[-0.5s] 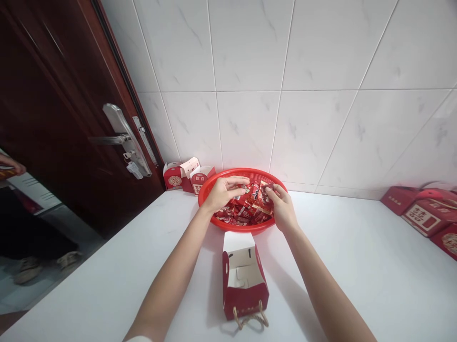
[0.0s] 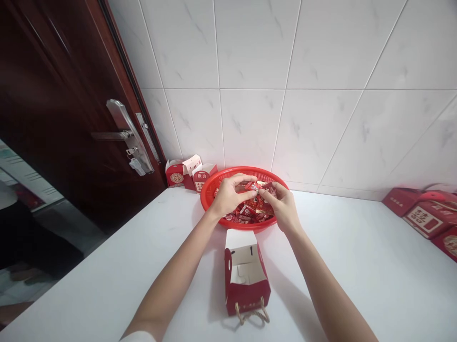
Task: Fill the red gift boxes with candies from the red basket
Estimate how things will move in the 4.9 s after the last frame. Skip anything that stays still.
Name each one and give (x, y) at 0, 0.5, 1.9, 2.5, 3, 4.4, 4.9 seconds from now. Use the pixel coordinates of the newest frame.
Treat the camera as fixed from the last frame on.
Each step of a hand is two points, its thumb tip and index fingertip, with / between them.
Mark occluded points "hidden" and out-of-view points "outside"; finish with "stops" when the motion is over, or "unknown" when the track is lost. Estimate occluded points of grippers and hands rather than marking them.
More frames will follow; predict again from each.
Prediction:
red gift box with tan rope handles: (246, 276) (246, 276) (251, 291) (253, 293) (251, 288) (244, 286) (243, 283)
bunch of red wrapped candies: (260, 191) (261, 191) (258, 268) (253, 273) (242, 258) (246, 286) (245, 280)
left hand: (258, 192)/(258, 180) (259, 182)/(257, 180) (223, 266)/(239, 255) (230, 256)/(252, 248) (233, 242)/(248, 242) (229, 244)/(247, 240) (229, 247)/(243, 243)
right hand: (259, 188)/(262, 191) (264, 186)/(266, 189) (256, 263)/(253, 268) (257, 275)/(255, 283) (242, 261)/(237, 266) (255, 273)/(258, 290) (262, 285)/(263, 297)

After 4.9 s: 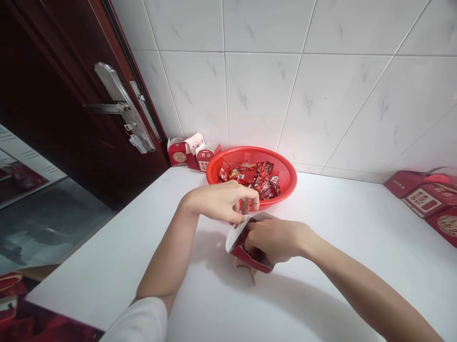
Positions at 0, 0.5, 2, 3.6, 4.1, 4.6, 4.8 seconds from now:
red gift box with tan rope handles: (251, 251) (246, 246) (252, 263) (265, 244) (262, 244) (260, 251) (260, 254)
bunch of red wrapped candies: (251, 249) (251, 232) (251, 250) (264, 239) (264, 239) hidden hidden
left hand: (238, 220)/(252, 217) (232, 212)/(244, 213) (245, 224)/(252, 227) (265, 212)/(269, 220) (245, 238)/(247, 224) (249, 234)/(250, 224) (251, 235)/(266, 216)
right hand: (268, 253)/(270, 262) (267, 224)/(256, 240) (270, 287)/(278, 288) (291, 236)/(292, 250) (294, 247)/(286, 251) unknown

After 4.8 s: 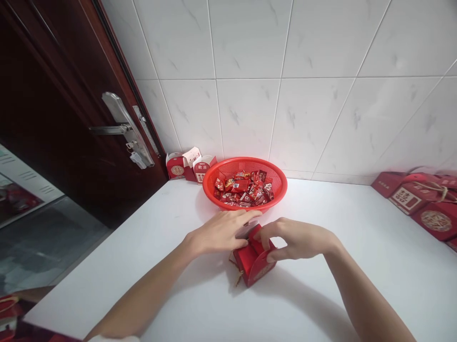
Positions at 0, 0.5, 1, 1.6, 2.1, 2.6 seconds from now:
red gift box with tan rope handles: (254, 257) (256, 258) (262, 253) (271, 249) (273, 244) (276, 253)
left hand: (245, 240)/(259, 221) (253, 248)/(251, 248) (259, 242)/(259, 241) (257, 240)/(254, 226) (261, 244)/(249, 215) (251, 209)/(252, 199)
right hand: (271, 260)/(269, 257) (263, 250)/(272, 240) (269, 257)/(262, 222) (290, 236)/(286, 219) (292, 219)/(286, 217) (313, 210)/(311, 203)

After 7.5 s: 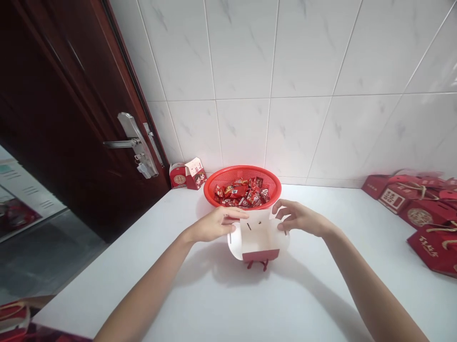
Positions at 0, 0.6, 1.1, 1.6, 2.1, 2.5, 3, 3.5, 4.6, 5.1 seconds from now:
red gift box with red rope handles: (258, 239) (258, 251) stops
red and yellow candy packet: hidden hidden hidden hidden (256, 190) (256, 190) (256, 190) (256, 190) (259, 168) (261, 172)
left hand: (238, 232)/(251, 219) (239, 233)/(249, 231) (242, 199)/(245, 188) (250, 198)/(257, 188) (232, 181)/(238, 177) (241, 203)/(249, 194) (242, 205)/(247, 198) (234, 183)/(238, 171) (262, 177)/(257, 170) (259, 177)/(258, 177)
right hand: (277, 229)/(277, 217) (274, 224)/(269, 226) (272, 212)/(273, 217) (266, 217)/(268, 222) (265, 216)/(268, 223) (265, 216)/(268, 223) (265, 217)/(267, 223) (265, 218)/(267, 223) (267, 171)/(269, 172) (258, 173)/(258, 172)

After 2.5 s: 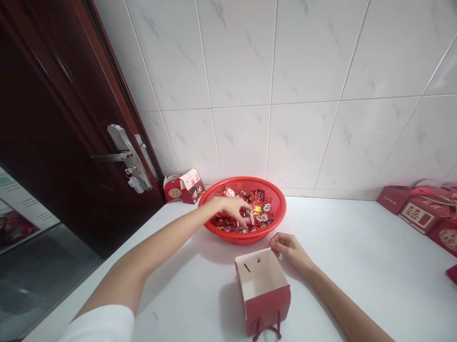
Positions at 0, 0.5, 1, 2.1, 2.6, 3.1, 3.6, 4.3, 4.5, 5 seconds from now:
red and yellow candy packet: (256, 209) (256, 209) (256, 209) (261, 184) (263, 188) (273, 186) stops
small red and white wrapped candy: hidden hidden hidden hidden hidden hidden (242, 197) (241, 189) (237, 190) (236, 188)
left hand: (241, 222)/(251, 210) (242, 223)/(248, 215) (233, 197)/(238, 183) (264, 193)/(258, 185) (260, 194)/(260, 192) (259, 203)/(256, 202) (246, 233)/(257, 230) (246, 197)/(249, 179) (243, 196)/(245, 182) (244, 194)/(242, 186)
right hand: (269, 241)/(273, 248) (269, 242)/(272, 249) (269, 243)/(272, 248) (270, 187)/(272, 188) (259, 190)/(260, 187) (269, 184)/(269, 184) (269, 188)/(271, 184) stops

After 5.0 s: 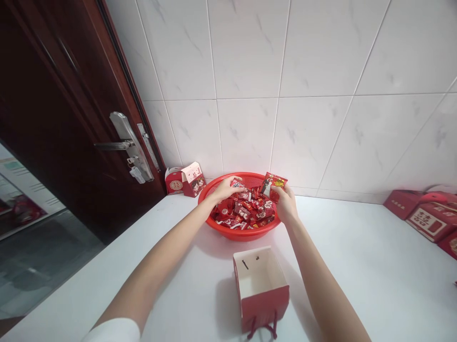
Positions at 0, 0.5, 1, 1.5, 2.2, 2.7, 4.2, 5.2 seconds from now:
red and yellow candy packet: (274, 184) (274, 184) (273, 185) (273, 186) (272, 187) (272, 186) (267, 189) (264, 188)
small red and white wrapped candy: (238, 183) (242, 191) (245, 193) (243, 196) (243, 196) (243, 196) (248, 189) (255, 191)
left hand: (246, 190)/(244, 182) (249, 194)/(245, 192) (246, 199)/(245, 199) (233, 230)/(243, 227) (238, 230)/(247, 230) (246, 219)/(249, 218) (251, 195)/(250, 196) (249, 197)/(249, 196)
right hand: (272, 186)/(272, 183) (271, 186)/(272, 183) (270, 187)/(272, 184) (270, 187)/(272, 184) (270, 188)/(271, 184) (269, 188)/(271, 184) (259, 191)/(264, 185) (258, 192)/(262, 188)

